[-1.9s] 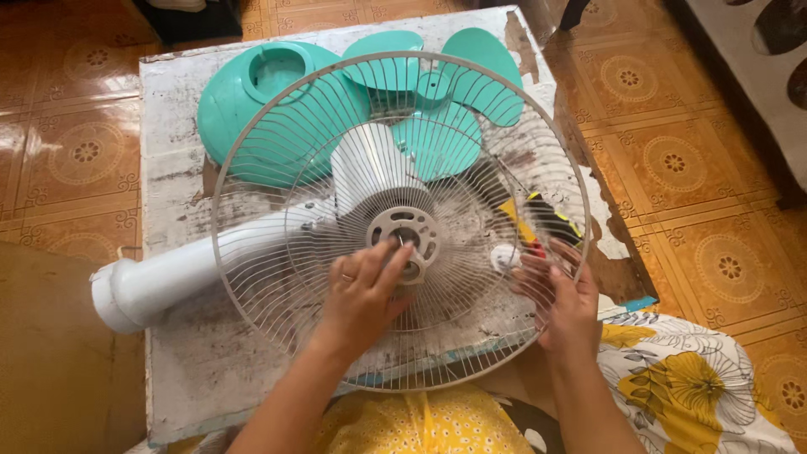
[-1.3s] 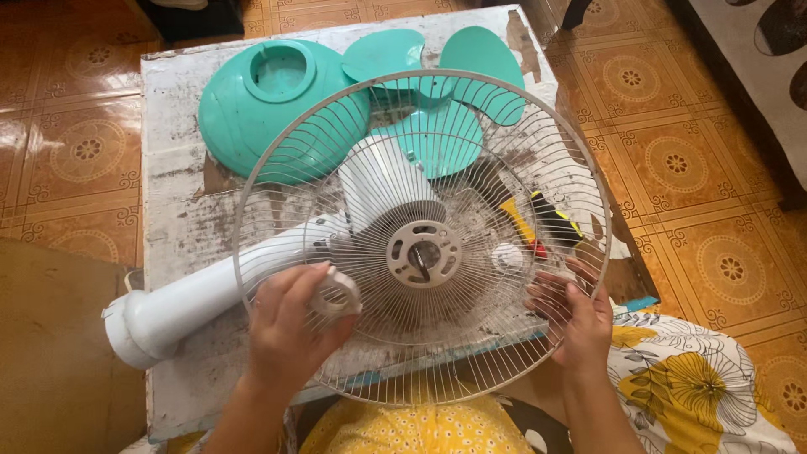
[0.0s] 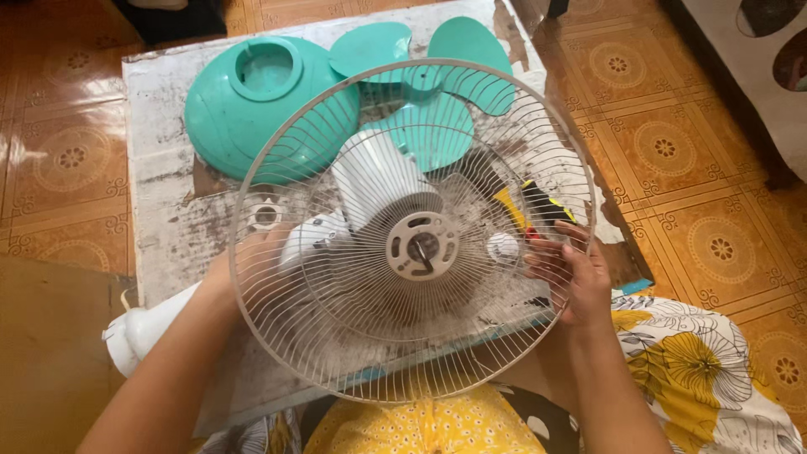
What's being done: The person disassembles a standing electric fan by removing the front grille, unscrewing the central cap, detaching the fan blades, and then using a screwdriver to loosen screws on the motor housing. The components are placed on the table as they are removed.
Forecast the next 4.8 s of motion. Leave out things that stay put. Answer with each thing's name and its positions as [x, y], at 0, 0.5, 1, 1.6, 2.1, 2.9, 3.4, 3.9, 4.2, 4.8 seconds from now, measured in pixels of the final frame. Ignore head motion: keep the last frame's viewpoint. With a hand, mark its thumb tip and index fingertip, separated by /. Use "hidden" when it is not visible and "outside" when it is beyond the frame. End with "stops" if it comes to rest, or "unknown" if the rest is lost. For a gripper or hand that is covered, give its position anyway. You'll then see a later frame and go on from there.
white wire fan grille: [416, 235] [511, 210] [464, 42] [413, 60] [410, 75] stops
white fan motor housing with stand column: [303, 245] [300, 242] [301, 256] [299, 280] [298, 286] [292, 284] [299, 284] [301, 290] [309, 293] [317, 292]
left hand: [300, 267]/[293, 227] [286, 272]/[285, 225] [288, 289]/[289, 233] [285, 303]/[295, 250] [287, 308]/[296, 251] [378, 311]/[343, 235] [345, 277]/[346, 248] [364, 297]/[354, 258] [384, 321]/[344, 220] [388, 303]/[341, 219]
right hand: [566, 248]/[558, 226] [670, 258]/[661, 233] [567, 141]/[556, 150] [476, 131]/[489, 138] [483, 176]/[486, 171] [454, 267]/[444, 242] [453, 258]/[441, 234] [452, 249]/[440, 218] [444, 261]/[434, 223] [508, 228]/[514, 215]

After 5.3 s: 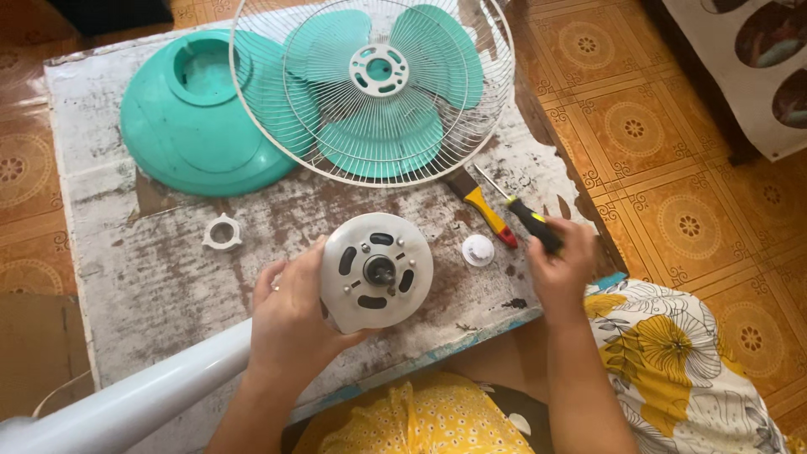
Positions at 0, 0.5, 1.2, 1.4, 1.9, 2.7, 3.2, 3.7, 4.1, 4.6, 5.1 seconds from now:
white fan motor housing with stand column: [293, 322] [289, 326] [281, 338] stops
black and yellow screwdriver: [527, 217] [564, 281] [506, 345] [506, 350] [508, 351] [510, 353] [515, 347] [514, 339] [474, 399] [482, 368] [465, 375]
right hand: [535, 241]/[549, 221] [651, 307]/[651, 228] [532, 386]/[600, 335] [525, 388]/[592, 341] [529, 389]/[606, 349] [534, 391]/[605, 348] [539, 386]/[622, 337] [538, 381]/[611, 337] outside/[557, 439] [504, 405]/[541, 348] [466, 403]/[543, 369]

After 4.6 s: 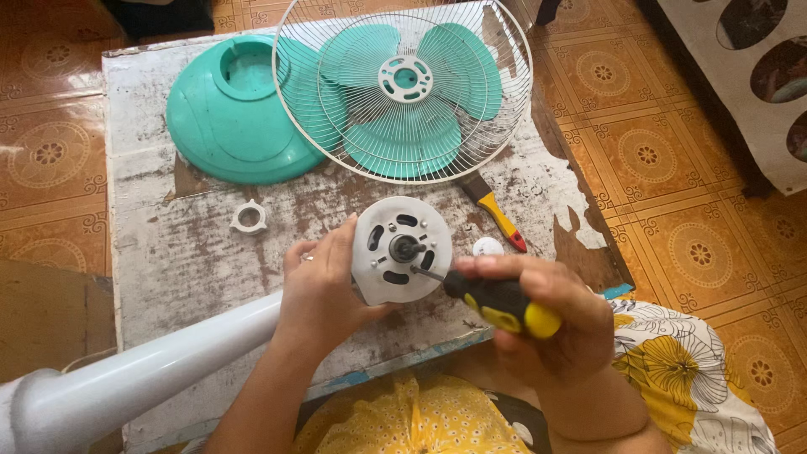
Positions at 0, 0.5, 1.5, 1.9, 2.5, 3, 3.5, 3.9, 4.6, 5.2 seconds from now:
white fan motor housing with stand column: [303, 300] [302, 301] [294, 297] [293, 288] stops
black and yellow screwdriver: [488, 296] [475, 289] [472, 297] [483, 298] [467, 296] [469, 302] [470, 305] stops
left hand: [396, 311]/[352, 218] [398, 307]/[355, 218] [393, 298]/[349, 213] [389, 293]/[346, 204] stops
right hand: [504, 338]/[539, 281] [473, 324]/[539, 287] [467, 339]/[512, 307] [488, 354]/[529, 322] [497, 345]/[510, 321] [497, 378]/[514, 326] [483, 358]/[510, 332] [477, 367]/[514, 346] [492, 364]/[514, 340] [497, 362]/[518, 344]

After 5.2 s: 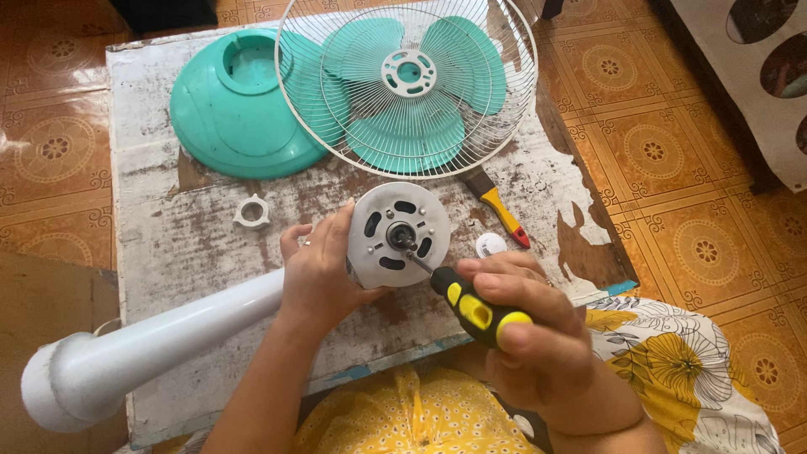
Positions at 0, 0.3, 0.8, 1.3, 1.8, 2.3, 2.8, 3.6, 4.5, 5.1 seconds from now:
right hand: [490, 353]/[509, 334] [458, 367]/[498, 339] [479, 364]/[514, 329] [484, 352]/[511, 313] [486, 372]/[499, 322] [451, 364]/[502, 329] [448, 372]/[480, 341] [436, 362]/[486, 359] [466, 358]/[518, 352] [468, 371]/[493, 355]

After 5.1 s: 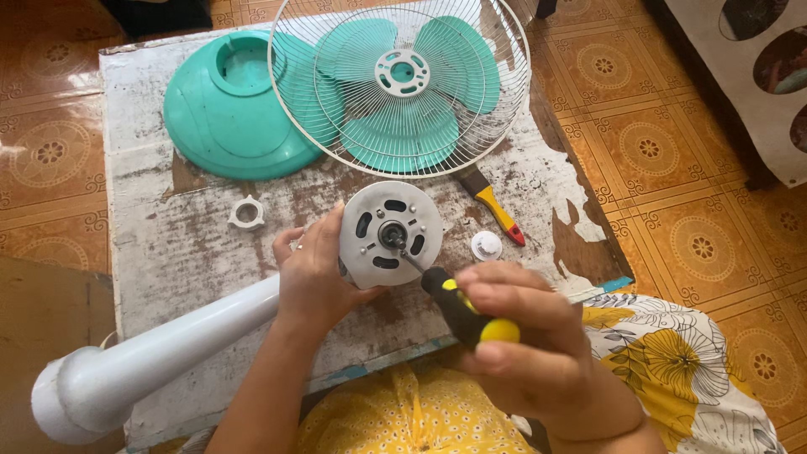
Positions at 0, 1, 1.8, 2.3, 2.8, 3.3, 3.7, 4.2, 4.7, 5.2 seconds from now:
black and yellow screwdriver: [458, 301] [464, 289] [476, 287] [462, 294] [462, 296] [530, 269] [558, 209] [530, 218] [525, 248] [491, 268]
small metal screw: hidden hidden hidden hidden hidden [396, 233] [461, 215] [464, 215] [460, 215] [452, 221]
right hand: [462, 371]/[487, 355] [476, 341]/[510, 312] [487, 333]/[532, 324] [462, 382]/[515, 340] [436, 339]/[508, 329] [526, 298]/[619, 291] [589, 208]/[642, 199] [551, 219]/[588, 208] [533, 255]/[556, 243] [495, 298]/[468, 256]

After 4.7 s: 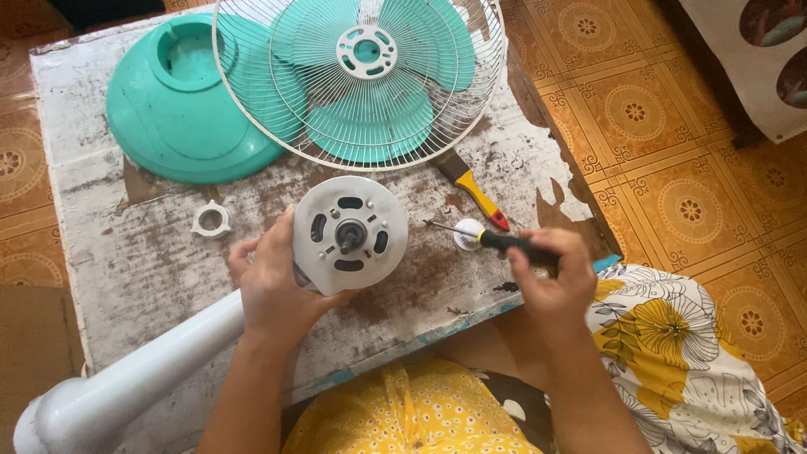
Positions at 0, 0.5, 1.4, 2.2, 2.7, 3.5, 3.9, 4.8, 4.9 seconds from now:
black and yellow screwdriver: [504, 245] [472, 264] [489, 272] [476, 274] [583, 241] [431, 244] [432, 243] [378, 302] [374, 301]
left hand: [359, 287]/[296, 212] [363, 289]/[297, 210] [364, 287]/[299, 212] [362, 289]/[296, 216] [366, 299]/[309, 224] [371, 298]/[316, 225] stops
right hand: [513, 251]/[536, 238] [478, 295]/[447, 253] [446, 252]/[424, 221] [497, 314]/[491, 277] [572, 262]/[650, 237] [421, 272]/[496, 223] [423, 270]/[498, 225] [362, 348]/[400, 316] [361, 340]/[392, 306]

